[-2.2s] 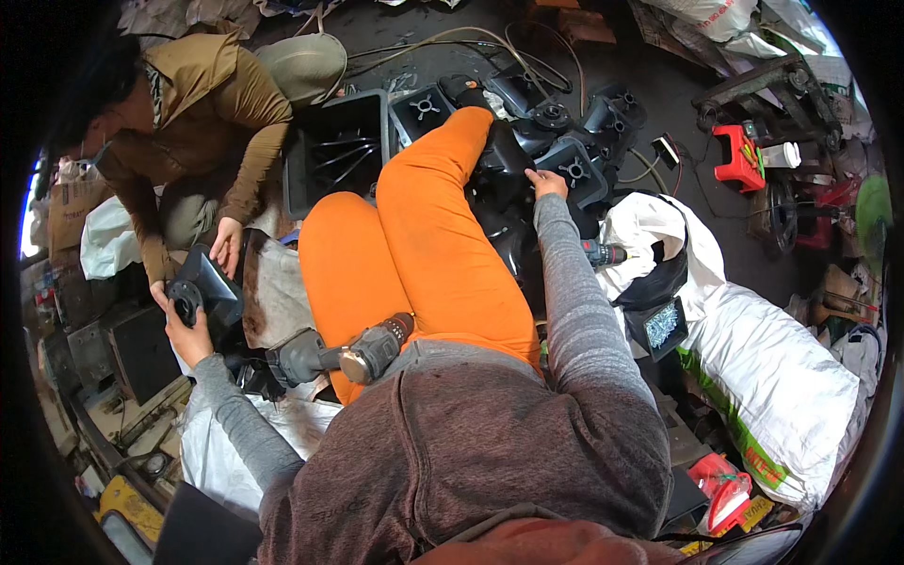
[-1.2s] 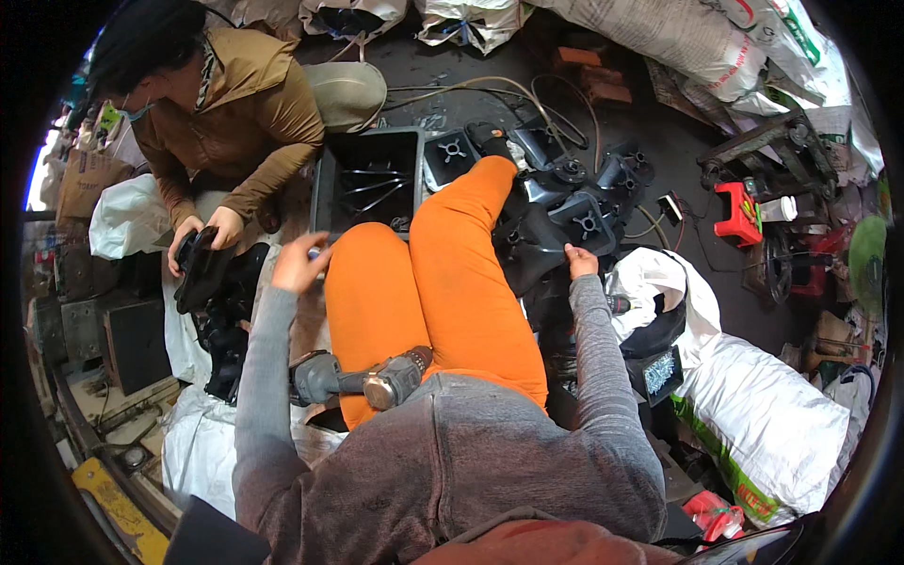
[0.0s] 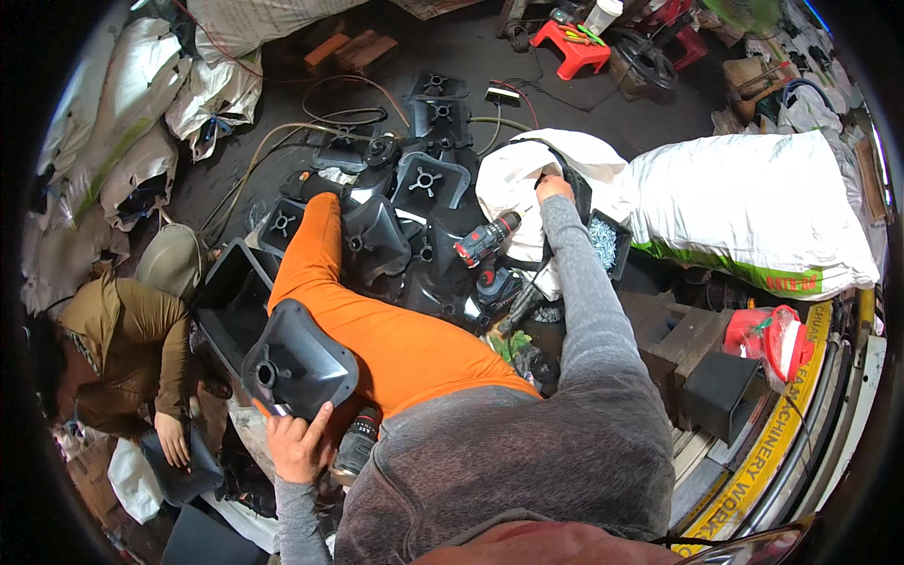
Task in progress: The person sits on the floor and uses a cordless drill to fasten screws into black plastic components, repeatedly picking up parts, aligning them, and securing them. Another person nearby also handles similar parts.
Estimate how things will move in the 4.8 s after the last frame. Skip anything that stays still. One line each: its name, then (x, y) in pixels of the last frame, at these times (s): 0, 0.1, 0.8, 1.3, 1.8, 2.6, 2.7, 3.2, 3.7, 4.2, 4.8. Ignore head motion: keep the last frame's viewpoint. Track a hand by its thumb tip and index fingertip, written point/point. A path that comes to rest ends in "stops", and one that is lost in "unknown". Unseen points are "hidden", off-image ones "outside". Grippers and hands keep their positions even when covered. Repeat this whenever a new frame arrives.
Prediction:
black square plastic horn: (297, 364) (307, 370) (322, 374) (312, 389) (312, 398) (300, 395) stops
round black flange with holes: hidden hidden hidden (426, 248) (301, 405) (288, 413) stops
gray cordless drill: (356, 445) (356, 445) (356, 445) (356, 445) (356, 445) (318, 523) (308, 527) (311, 505) (313, 499) (295, 521) (259, 496)
handful of silver screws: hidden hidden hidden hidden hidden (386, 324) (388, 329) (360, 380) (364, 386) (380, 375) hidden
left hand: (322, 435)/(328, 405) (336, 443)/(346, 419) (335, 403)/(296, 364) (343, 392)/(264, 363) (362, 475)/(325, 440) (347, 530)/(300, 491) (336, 539)/(289, 495) (328, 509)/(281, 468) (323, 503)/(283, 466) (310, 527)/(262, 488) (280, 516)/(240, 471)
right hand: (543, 182)/(544, 182) (537, 184)/(539, 185) (536, 188)/(541, 183) (469, 206)/(468, 211) (312, 344)/(334, 345) (352, 318)/(339, 324) (358, 316)/(336, 319) (335, 365)/(304, 353) (331, 370)/(305, 365) (339, 349)/(328, 365) (299, 373)/(316, 375)

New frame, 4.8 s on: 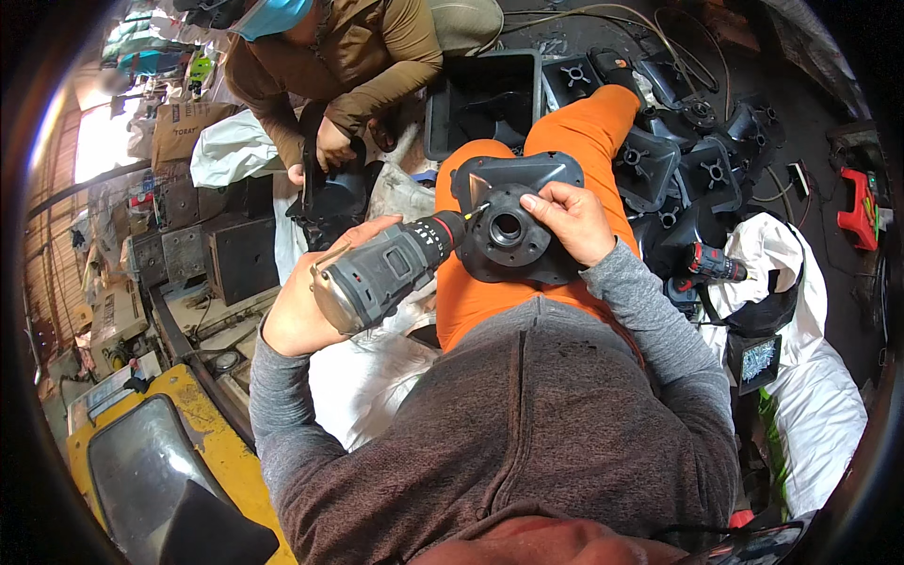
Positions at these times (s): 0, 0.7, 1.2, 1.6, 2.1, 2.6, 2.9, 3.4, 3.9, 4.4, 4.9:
black square plastic horn: (517, 219) (516, 220) (520, 219) (521, 216) (520, 216) (520, 213) (521, 216) (491, 196) (513, 236) stops
round black flange with holes: (508, 226) (497, 222) (503, 226) (508, 222) (509, 220) (510, 219) (505, 218) (477, 196) (511, 243) stops
gray cordless drill: (384, 270) (364, 224) (375, 226) (390, 223) (394, 230) (404, 221) (402, 207) (363, 222) (381, 272) (401, 260) (419, 267)
left hand: (389, 306)/(395, 235) (373, 272)/(376, 212) (379, 269)/(389, 202) (376, 274)/(396, 215) (384, 276)/(408, 211) (389, 272)/(411, 203) (408, 251)/(421, 200) (384, 270)/(376, 224) (384, 319)/(386, 275) (384, 297)/(389, 252) (387, 262)/(438, 212)
right hand: (523, 204)/(531, 218) (501, 183)/(510, 197) (508, 190)/(527, 207) (514, 199)/(539, 213) (515, 197)/(542, 213) (516, 198)/(543, 214) (514, 202)/(542, 218) (499, 204)/(508, 204) (521, 215)/(542, 219) (502, 213)/(497, 213) (500, 217)/(494, 216)

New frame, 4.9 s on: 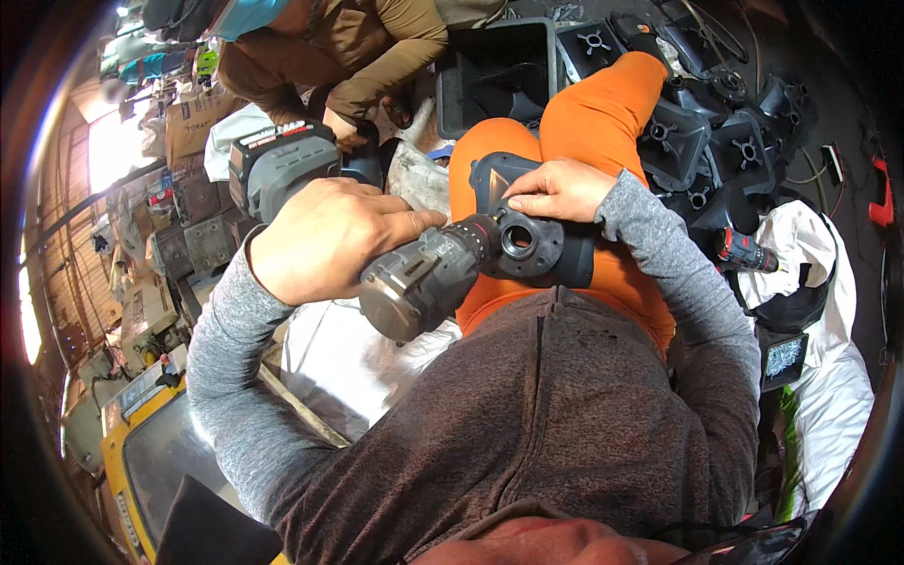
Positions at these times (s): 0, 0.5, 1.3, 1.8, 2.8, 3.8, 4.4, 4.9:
black square plastic horn: (533, 223) (536, 222) (536, 237) (528, 222) (428, 316) (428, 316) (517, 240) (511, 241)
round black flange with holes: (521, 239) (521, 245) (496, 183) (519, 242) (449, 308) (449, 308) (507, 256) (516, 236)
gray cordless drill: (421, 275) (426, 263) (415, 276) (403, 291) (413, 345) (357, 332) (382, 291) (376, 334)
left hand: (388, 270)/(438, 215) (396, 266)/(436, 211) (386, 307)/(420, 240) (397, 329)/(412, 254) (442, 358)/(434, 307) (397, 366)/(370, 292) (418, 330)/(397, 245) (396, 378)/(390, 308)
right hand: (513, 206)/(509, 203) (518, 212)/(512, 206) (516, 239)/(501, 182) (511, 260)/(518, 202) (476, 384)/(435, 323) (551, 183)/(566, 172) (506, 209)/(543, 217) (514, 180)/(524, 191)

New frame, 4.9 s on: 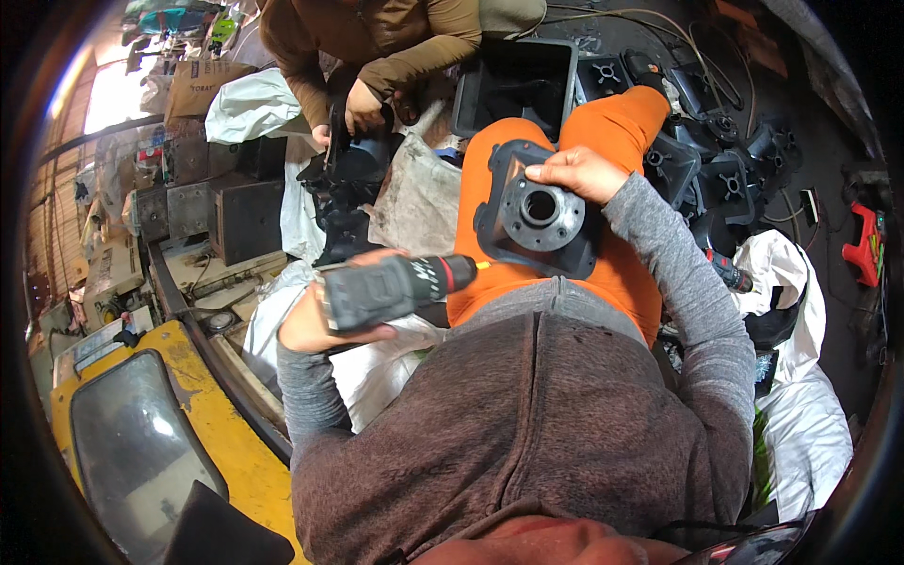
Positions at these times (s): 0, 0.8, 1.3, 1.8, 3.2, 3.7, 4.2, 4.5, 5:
black square plastic horn: (538, 212) (550, 230) (555, 210) (554, 228) (556, 207) (552, 213) (550, 212) (538, 209) (542, 215)
round black flange with holes: (540, 210) (562, 239) (583, 224) (568, 201) (557, 193) (536, 175) (535, 175) (518, 169) (545, 186)
gray cordless drill: (388, 291) (511, 294) (511, 294) (511, 294) (511, 294) (505, 286) (420, 274) (465, 305) (510, 287)
left hand: (398, 345)/(404, 269) (554, 246)/(581, 165) (567, 244)/(593, 179) (563, 225)/(581, 156) (553, 173)/(537, 111) (480, 289)/(501, 251) (435, 317)/(433, 248) (462, 323)/(477, 269) (490, 295)/(500, 229)
right hand: (529, 173)/(535, 186) (586, 134)/(570, 159) (574, 166)/(585, 179) (565, 159)/(578, 170) (528, 216)/(540, 174) (538, 220)/(548, 178) (536, 202)/(543, 173) (528, 188)/(523, 165) (552, 234)/(557, 181)

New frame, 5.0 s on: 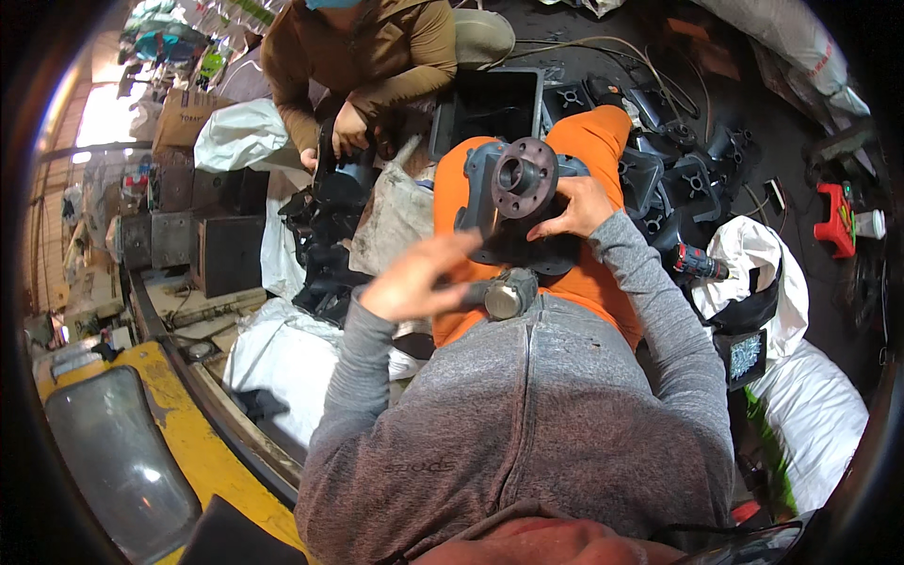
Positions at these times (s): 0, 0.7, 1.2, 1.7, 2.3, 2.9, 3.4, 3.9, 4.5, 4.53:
black square plastic horn: (520, 209) (531, 192) (524, 187) (587, 169) (530, 201) (537, 193) stops
round black flange with holes: (521, 178) (454, 131) (480, 146) (403, 197) (395, 240) (402, 246) stops
handful of silver screws: hidden hidden hidden hidden hidden (660, 243) (620, 223) (643, 235) hidden hidden
left hand: (475, 293)/(481, 227) (474, 141)/(448, 98) (498, 167)/(484, 127) (370, 186)/(416, 161) (376, 240)/(380, 239) (413, 180)/(407, 162) (604, 206)/(621, 171) (586, 224)/(597, 175) (445, 255)/(439, 252) (444, 258)/(438, 255)
right hand: (530, 234)/(531, 186) (572, 207)/(589, 151) (558, 193)/(563, 187) (649, 145)/(635, 147) (582, 177)/(616, 173) (668, 219)/(656, 194) (628, 202)/(617, 173) (656, 208)/(639, 190) (731, 252)/(735, 258) (731, 253)/(735, 258)

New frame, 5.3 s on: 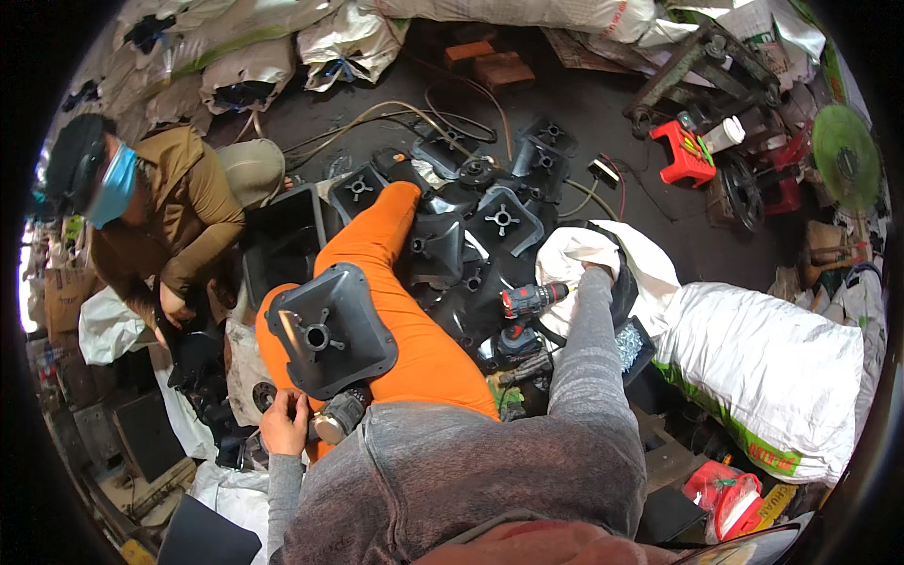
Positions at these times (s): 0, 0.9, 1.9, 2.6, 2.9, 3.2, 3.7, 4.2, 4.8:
black square plastic horn: (329, 332) (329, 332) (329, 332) (322, 333) (319, 322) (278, 287) (425, 269) hidden hidden
round black flange with holes: hidden (630, 254) (447, 247) (484, 232) (519, 225) (557, 216) (527, 226) (393, 285) (412, 239)
left hand: (302, 399)/(295, 398) outside (247, 351)/(242, 337) (283, 358)/(285, 349) (284, 352)/(292, 335) (248, 328)/(256, 306) (338, 316)/(341, 294) (286, 275)/(284, 267) (259, 448)/(258, 449)
right hand: (583, 250)/(595, 247) (633, 261)/(640, 268) (469, 255)/(462, 267) (509, 247)/(502, 263) (535, 246)/(531, 267) (578, 237)/(567, 256) (547, 242)/(543, 269) (412, 287)/(406, 288) (435, 243)/(426, 249)

